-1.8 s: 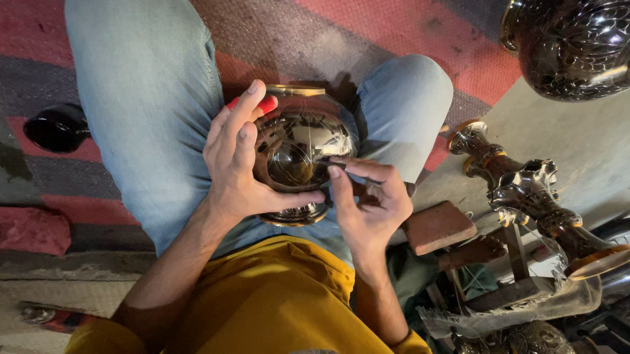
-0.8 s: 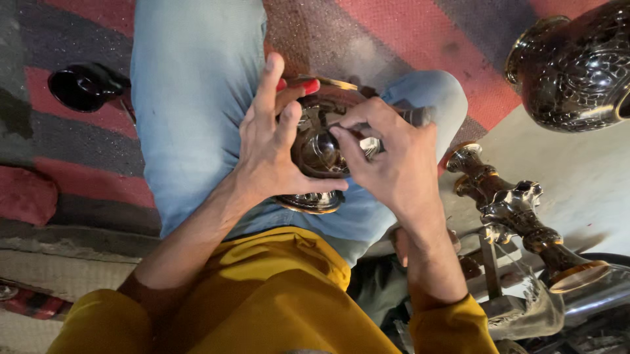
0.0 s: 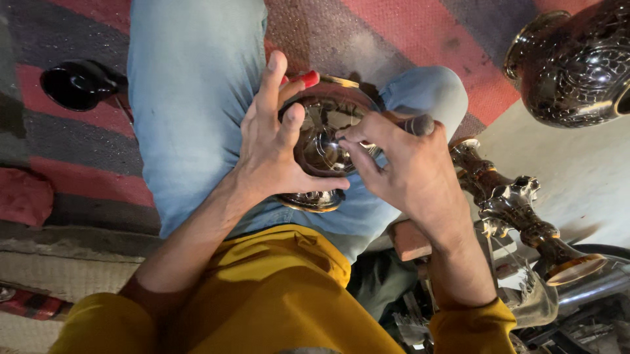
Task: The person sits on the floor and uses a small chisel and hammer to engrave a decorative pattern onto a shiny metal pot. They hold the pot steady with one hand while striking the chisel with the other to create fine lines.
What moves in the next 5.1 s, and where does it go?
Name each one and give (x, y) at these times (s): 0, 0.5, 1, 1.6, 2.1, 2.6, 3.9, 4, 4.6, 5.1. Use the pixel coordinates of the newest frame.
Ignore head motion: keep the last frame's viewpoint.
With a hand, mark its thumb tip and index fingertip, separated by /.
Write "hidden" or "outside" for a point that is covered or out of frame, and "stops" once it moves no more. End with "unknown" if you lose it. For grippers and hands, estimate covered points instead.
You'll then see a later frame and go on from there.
shiny round engraved metal pot: (323, 140) (326, 138) (327, 137) (327, 137) (326, 136) (326, 133) (322, 133) (322, 134) (330, 134) (331, 116)
dark metal scribing tool: (399, 129) (398, 133) (396, 146) (403, 154) (389, 161) (389, 163) (372, 171) (372, 171) (365, 175) (389, 172)
left hand: (349, 181)/(294, 110) (346, 180)/(293, 107) (346, 182)/(293, 106) (340, 181)/(288, 102) (333, 176)/(272, 114) (328, 182)/(268, 105) (333, 178)/(290, 83) (334, 177)/(286, 79) (337, 168)/(291, 84) (321, 155)/(361, 17)
right hand: (346, 141)/(356, 133) (347, 144)/(352, 138) (347, 153)/(351, 144) (358, 164)/(366, 159) (372, 151)/(383, 151) (371, 147)/(381, 150) (353, 161)/(366, 162) (353, 162)/(365, 162) (337, 162)/(352, 163) (378, 161)/(390, 163)

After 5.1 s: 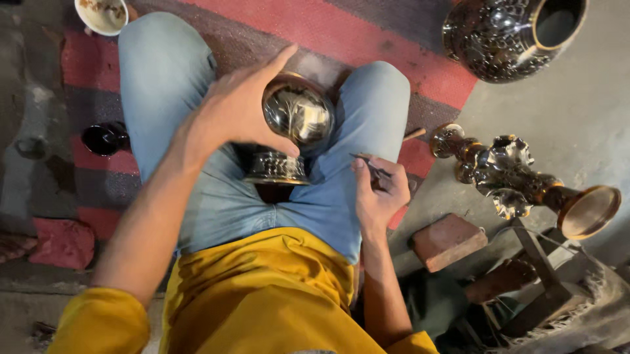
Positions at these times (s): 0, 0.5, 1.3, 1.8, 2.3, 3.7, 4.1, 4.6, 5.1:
shiny round engraved metal pot: (293, 120) (295, 124) (293, 145) (298, 136) (295, 132) (292, 147) stops
dark metal scribing tool: (374, 169) (365, 154) (375, 150) (379, 138) (430, 169) hidden hidden hidden hidden
small wooden-handled chisel: (413, 135) (413, 135) (413, 135) (413, 135) (413, 135) hidden (451, 116) (296, 114) (332, 106)
left hand: (295, 156)/(293, 39) (283, 160)/(321, 40) (287, 199)/(308, 128) (311, 176)/(314, 99) (282, 171)/(306, 85) (300, 115)/(298, 88) (228, 162)/(216, 139) (306, 136)/(312, 108) (321, 132)/(326, 97)
right hand: (361, 161)/(372, 160) (357, 149)/(368, 148) (362, 146)/(373, 145) (367, 137)/(378, 136) (419, 153)/(418, 161) (423, 98)/(402, 105) (430, 115)/(439, 112) (363, 176)/(376, 165) (379, 250)/(381, 240)

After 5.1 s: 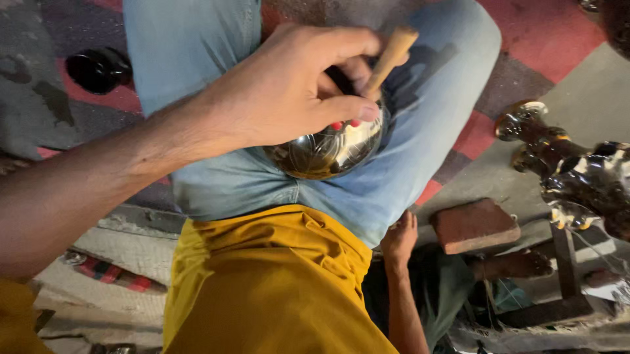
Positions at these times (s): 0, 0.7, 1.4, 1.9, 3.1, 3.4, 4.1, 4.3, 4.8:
small wooden-handled chisel: (387, 64) (381, 56) (381, 55) (428, 103) (431, 115) (418, 97) (380, 78) (433, 120) (444, 152)
dark wooden striking stick: hidden hidden (416, 233) (515, 164) (515, 104) (549, 104) (551, 119) (551, 124) (533, 156)
left hand: (368, 112)/(385, 60) (353, 106)/(379, 56) (353, 108)/(375, 61) (373, 125)/(408, 103) (372, 133)/(398, 114) (358, 123)/(374, 103) (352, 119)/(363, 78) (370, 139)/(401, 113) (372, 152)/(398, 137)
right hand: (395, 215)/(399, 206) (390, 214)/(403, 207) (394, 236)/(415, 235) (450, 201)/(462, 166) (477, 143)/(495, 144) (488, 126)/(498, 121) (480, 104)/(480, 108) (505, 137)/(499, 145) (483, 179)/(531, 157)

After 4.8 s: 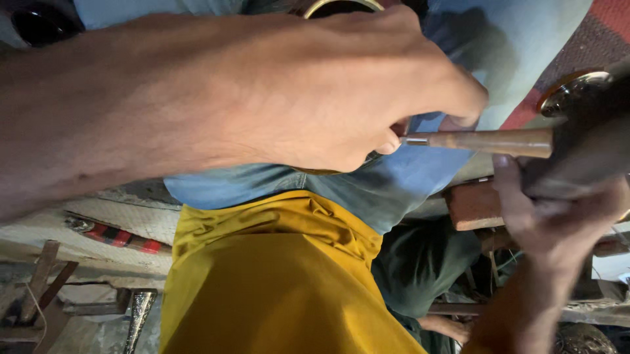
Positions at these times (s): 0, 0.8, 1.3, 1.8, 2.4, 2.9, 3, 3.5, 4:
small wooden-handled chisel: (477, 141) (468, 137) (413, 67) (307, 90) (468, 111) (484, 148) (471, 161) (447, 196) (463, 155)
dark wooden striking stick: (586, 148) (589, 171) hidden hidden (612, 133) (591, 195) (580, 182) (540, 254) (577, 202)
left hand: (391, 146)/(425, 129) (385, 127)/(445, 103) (364, 119)/(378, 86) (332, 140)/(302, 112) (386, 138)/(415, 117) (388, 152)/(432, 136) (390, 162)/(427, 142) (387, 156)/(429, 145) (367, 133)/(399, 118)
right hand: (516, 167)/(581, 147) (515, 169)/(539, 174) (541, 102)/(547, 98) (528, 82)/(528, 77) (544, 153)/(541, 148) (520, 183)/(533, 185) (498, 181)/(525, 182) (466, 206)/(476, 212) (510, 182)/(548, 182)

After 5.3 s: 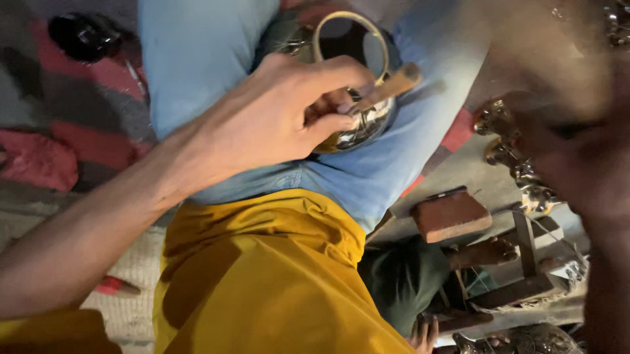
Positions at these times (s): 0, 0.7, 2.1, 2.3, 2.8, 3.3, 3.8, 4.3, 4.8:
small wooden-handled chisel: (386, 90) (392, 26) (404, 50) (388, 41) (383, 40) (413, 104) (406, 156) (407, 73) (406, 89)
dark wooden striking stick: (551, 59) (504, 88) (590, 32) (488, 15) (609, 64) (582, 93) (575, 248) (548, 122) (571, 61)
left hand: (358, 124)/(371, 92) (351, 89)/(366, 43) (354, 94)/(385, 57) (349, 88)/(375, 43) (347, 94)/(364, 53) (354, 119)/(393, 101) (346, 136)/(391, 144) (354, 113)/(390, 72) (355, 117)/(393, 85)
right hand: (525, 119)/(535, 121) (493, 144)/(516, 140) (509, 87)/(532, 78) (498, 60)/(487, 36) (545, 68)/(554, 60) (481, 140)/(501, 118) (484, 196)/(502, 202) (457, 164)/(468, 148) (491, 109)/(511, 128)

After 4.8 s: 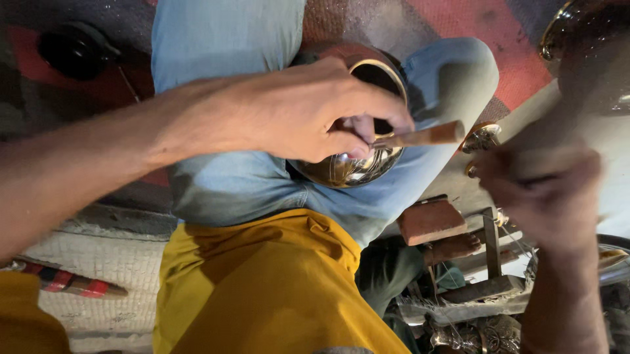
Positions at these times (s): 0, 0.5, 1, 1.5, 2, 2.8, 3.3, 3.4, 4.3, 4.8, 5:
small wooden-handled chisel: (418, 138) (386, 115) (381, 99) (385, 103) (414, 143) (409, 210) (429, 147) (415, 133) (398, 133) (363, 111) (354, 117)
dark wooden striking stick: (561, 123) (474, 78) (518, 52) (598, 89) (580, 154) (497, 261) (540, 224) (548, 210) (582, 145) (530, 75) (532, 60)
left hand: (368, 158)/(406, 130) (354, 149)/(373, 116) (362, 142)/(376, 102) (357, 149)/(370, 109) (370, 157)/(408, 131) (355, 176)/(392, 193) (375, 161)/(416, 148) (366, 156)/(399, 132) (355, 158)/(390, 124) (346, 154)/(356, 119) (344, 155)/(350, 119)
right hand: (487, 152)/(503, 173) (521, 114)/(529, 129) (519, 102)/(529, 100) (517, 111)/(524, 97) (527, 157)/(535, 152) (445, 225)/(459, 227) (445, 209)/(447, 212) (465, 201)/(477, 198) (549, 140)/(547, 145) (510, 120)/(509, 102) (510, 113)/(510, 100)

